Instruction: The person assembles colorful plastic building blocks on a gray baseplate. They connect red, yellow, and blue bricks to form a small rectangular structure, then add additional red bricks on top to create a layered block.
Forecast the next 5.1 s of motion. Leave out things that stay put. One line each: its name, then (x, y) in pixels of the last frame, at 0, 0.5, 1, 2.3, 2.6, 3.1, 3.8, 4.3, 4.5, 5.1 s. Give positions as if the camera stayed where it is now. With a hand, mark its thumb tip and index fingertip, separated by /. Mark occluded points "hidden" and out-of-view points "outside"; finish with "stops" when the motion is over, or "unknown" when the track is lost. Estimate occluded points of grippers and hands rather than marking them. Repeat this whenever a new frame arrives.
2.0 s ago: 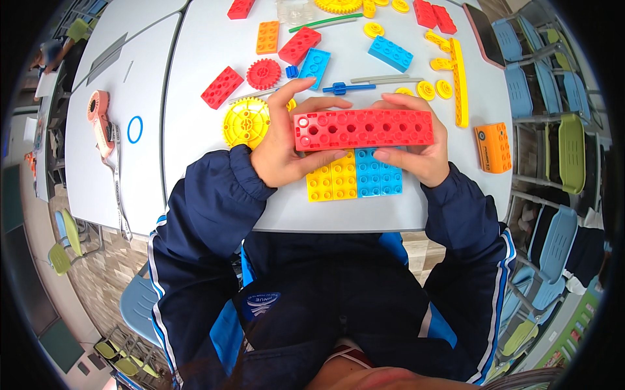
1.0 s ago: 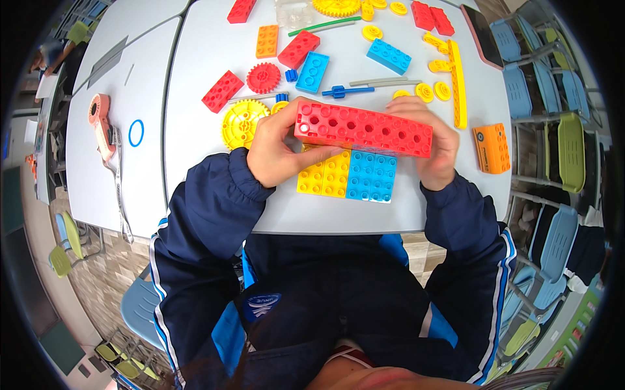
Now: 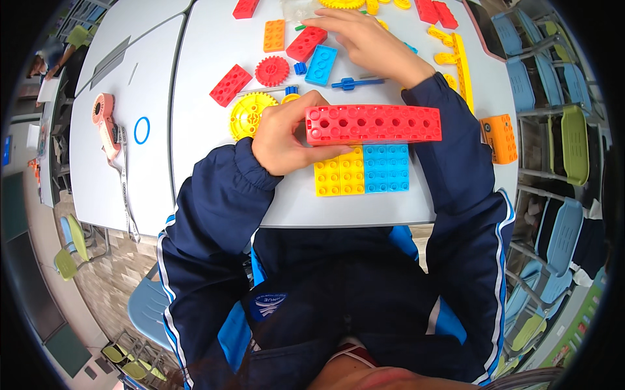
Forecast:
long red block structure on yellow and blue base: (373, 128) (374, 128) (372, 127) (370, 136) (369, 130) (368, 131) (366, 130) (368, 133) (368, 137) (367, 139)
red three-hole brick: (307, 43) (311, 48) (324, 26) (376, 119) (373, 116) (372, 119) (370, 117) (354, 125) hidden hidden
red three-hole brick: (426, 10) (426, 10) (426, 10) (426, 10) (426, 10) (419, 4) outside (407, 104) (392, 117) (391, 115)
left hand: (346, 150)/(331, 121) (347, 151)/(331, 122) (347, 153)/(329, 121) (342, 152)/(349, 109) (341, 149)/(350, 107) (341, 149)/(348, 107) (341, 148)/(348, 107) (347, 148)/(334, 101) (345, 146)/(338, 100) (348, 145)/(344, 98)
right hand: (333, 40)/(314, 23) (331, 46)/(317, 29) (349, 40)/(342, 21) (425, 9)/outside (409, 25)/(416, 9) (406, 27)/(413, 13) (421, 13)/(418, 2) (427, 130)/(428, 106) (420, 135)/(416, 120) (422, 130)/(402, 118)

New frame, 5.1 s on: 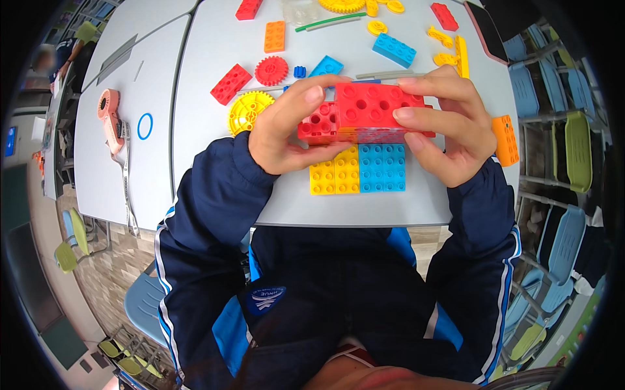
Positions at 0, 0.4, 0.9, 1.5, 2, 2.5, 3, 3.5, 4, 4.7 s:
long red block structure on yellow and blue base: (361, 136) (364, 134) (363, 157) (368, 145) (365, 148) (368, 147) (367, 147) (360, 151) (363, 154) (367, 151)
red three-hole brick: (379, 107) (380, 105) (383, 126) (383, 125) (379, 128) (382, 127) (380, 126) hidden hidden hidden
flat blue plate brick: (326, 68) (326, 68) (326, 68) (326, 68) (318, 94) (315, 94) (370, 38) (368, 123) (387, 126) (376, 120)
left hand: (345, 144)/(336, 93) (348, 139)/(356, 97) (343, 155)/(362, 144) (348, 154)/(365, 130) (346, 158)/(363, 135) (345, 156)/(363, 135) (344, 155)/(361, 134) (344, 155)/(333, 132) (340, 157)/(351, 126) (337, 156)/(354, 122)
right hand: (418, 129)/(395, 114) (407, 133)/(391, 114) (390, 151)/(389, 144) (354, 56)/(341, 41) (342, 87)/(328, 77) (337, 112)/(318, 101) (377, 62)/(372, 37) (397, 146)/(391, 135) (406, 146)/(399, 137) outside

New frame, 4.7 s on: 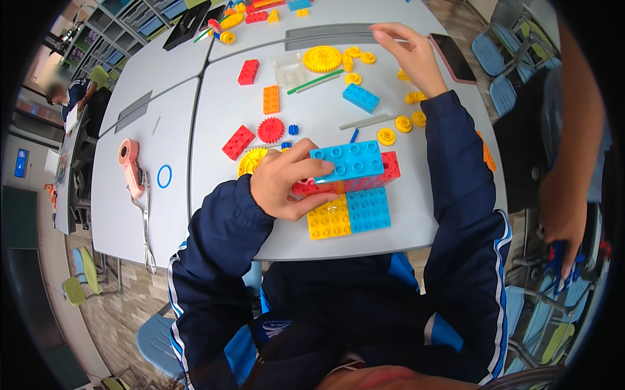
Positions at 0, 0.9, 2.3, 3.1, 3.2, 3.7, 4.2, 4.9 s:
long red block structure on yellow and blue base: (349, 189) (339, 192) (321, 190) (339, 185) (334, 187) (344, 190) (347, 183) (342, 199)
red three-hole brick: hidden (353, 141) hidden (339, 165) (344, 159) (371, 162) (362, 144) (322, 177)
flat blue plate brick: (347, 162) (352, 177) hidden (350, 179) (355, 176) (360, 171) (364, 168) hidden
left hand: (327, 197)/(332, 166) (336, 198)/(329, 159) (338, 197)/(341, 163) (339, 192)/(314, 138) (342, 195)/(326, 137) (339, 207)/(340, 172) (335, 201)/(331, 165) (267, 203)/(261, 179)
right hand: (381, 43)/(374, 35) (390, 164)/(362, 132) (323, 197)/(286, 135) (328, 195)/(305, 124) (333, 188)/(329, 107) (357, 199)/(355, 139) (355, 194)/(349, 152) (354, 208)/(346, 175)

